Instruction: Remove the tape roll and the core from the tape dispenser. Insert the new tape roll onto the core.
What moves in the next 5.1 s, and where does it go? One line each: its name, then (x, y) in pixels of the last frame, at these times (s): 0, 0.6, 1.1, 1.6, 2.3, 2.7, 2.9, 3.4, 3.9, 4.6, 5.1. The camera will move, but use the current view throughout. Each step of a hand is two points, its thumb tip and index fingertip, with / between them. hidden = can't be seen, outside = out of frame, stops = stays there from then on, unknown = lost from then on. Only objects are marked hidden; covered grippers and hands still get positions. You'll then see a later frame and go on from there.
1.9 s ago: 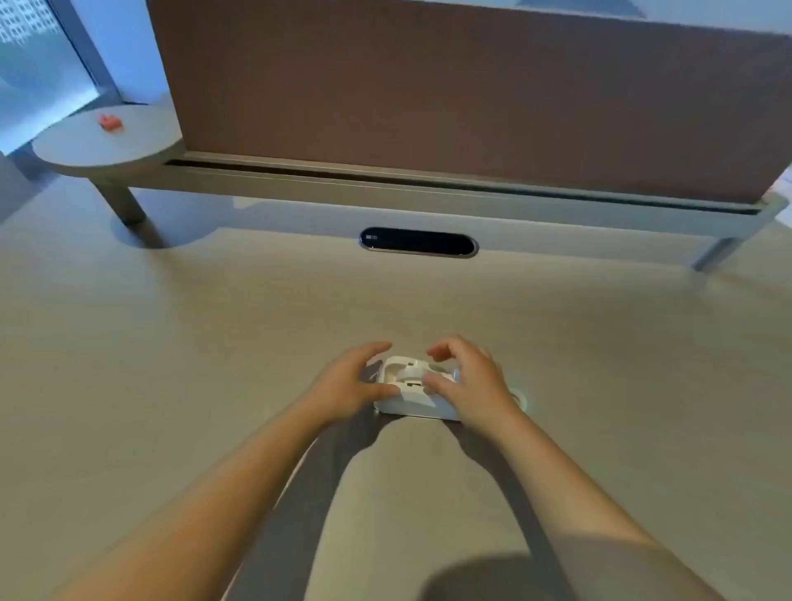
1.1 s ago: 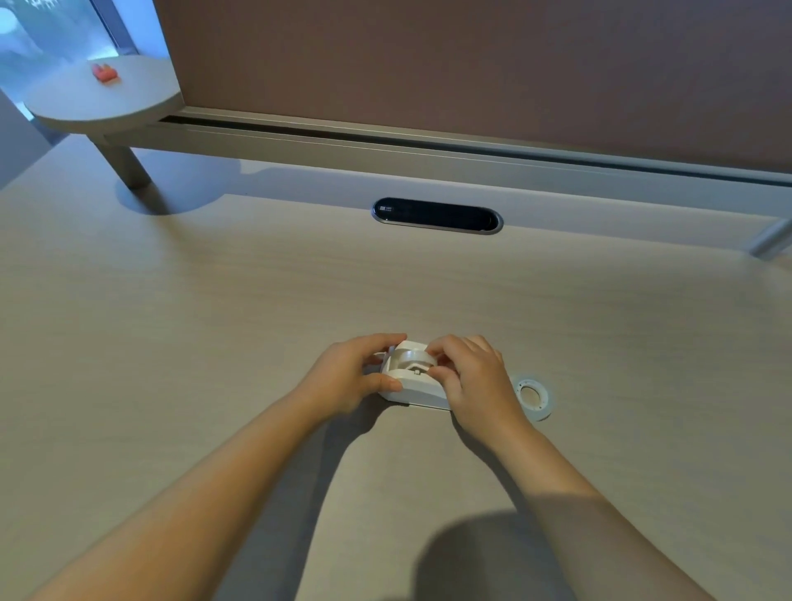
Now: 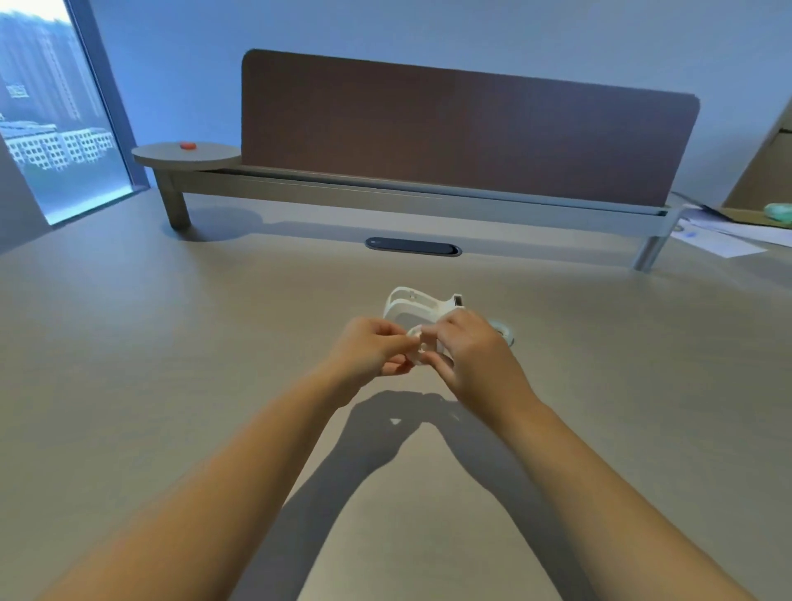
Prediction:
thin white used tape roll: (416, 343) (427, 350) (427, 354) (427, 372) stops
small white plastic dispenser core: (418, 342) (433, 349) (451, 341) (507, 349) (566, 355) (535, 337) (482, 333) (443, 333) (442, 333) (438, 336) (437, 339)
full translucent bluish tape roll: (502, 332) (502, 332) (502, 332) (502, 332) (504, 339) (496, 333) (460, 338) (435, 335) (432, 335) (430, 337) (429, 340)
left hand: (423, 332)/(425, 346) (422, 336)/(428, 350) (421, 345)/(426, 356) (415, 341)/(412, 350) (496, 336)/(492, 331) (490, 321)/(502, 334) (450, 323)/(468, 333) (423, 322)/(440, 331) (422, 325)/(436, 335) (419, 323)/(433, 337) (421, 322)/(430, 339)
right hand: (421, 356)/(418, 337) (424, 354)/(430, 346) (443, 340)/(449, 334) (503, 341)/(506, 337) (559, 352)/(564, 348) (531, 334)/(541, 330) (477, 335)/(482, 324) (443, 332)/(442, 321) (441, 333)/(443, 323) (436, 341)/(437, 329) (433, 349)/(433, 336)

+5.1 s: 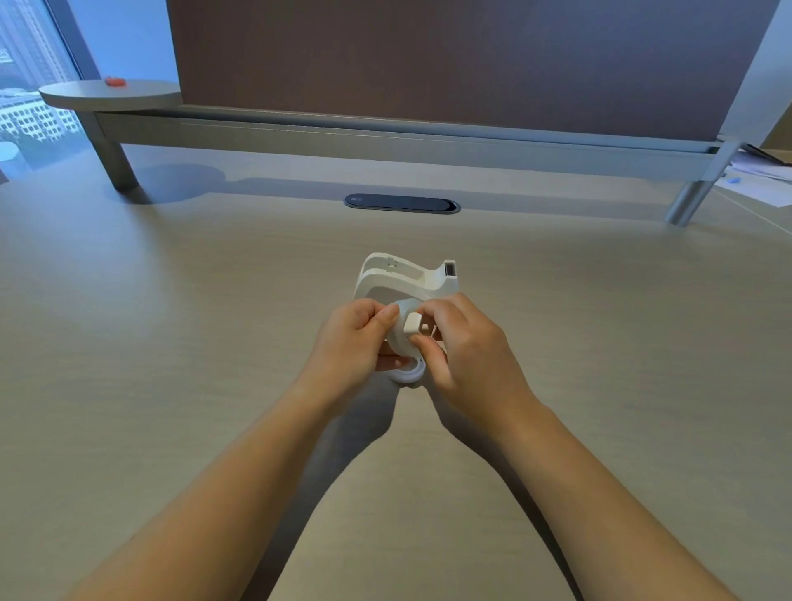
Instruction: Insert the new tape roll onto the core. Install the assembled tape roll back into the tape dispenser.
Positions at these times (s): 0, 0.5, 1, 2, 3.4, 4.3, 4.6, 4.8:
small white plastic dispenser core: (417, 323) (423, 314) (425, 328) (422, 322) (383, 243) (391, 270) stops
full translucent bluish tape roll: (407, 325) (417, 315) (425, 328) (421, 321) (383, 240) (395, 264) stops
left hand: (396, 301)/(409, 323) (401, 294)/(424, 305) (434, 323)/(434, 318) (424, 314)/(437, 308) (375, 226)/(380, 221) (386, 252)/(393, 245) stops
right hand: (411, 336)/(414, 317) (410, 313)/(416, 290) (428, 301)/(429, 314) (425, 292)/(424, 308) (404, 282)/(423, 242) (398, 285)/(410, 257) stops

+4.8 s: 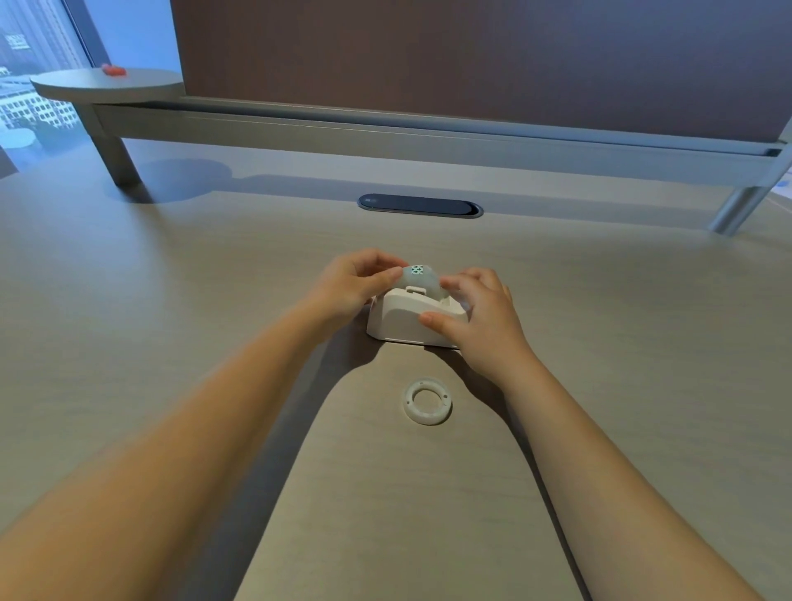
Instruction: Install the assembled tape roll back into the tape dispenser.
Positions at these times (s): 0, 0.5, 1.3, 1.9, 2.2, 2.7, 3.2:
left hand: (403, 266)/(411, 261) (397, 280)/(392, 251) (398, 288)/(390, 257) (398, 291)/(392, 261) stops
right hand: (418, 307)/(434, 274) (422, 257)/(414, 271) (423, 257)/(447, 273) (493, 250)/(474, 251) (477, 273)/(490, 268) (473, 291)/(480, 310) (483, 303)/(491, 308)

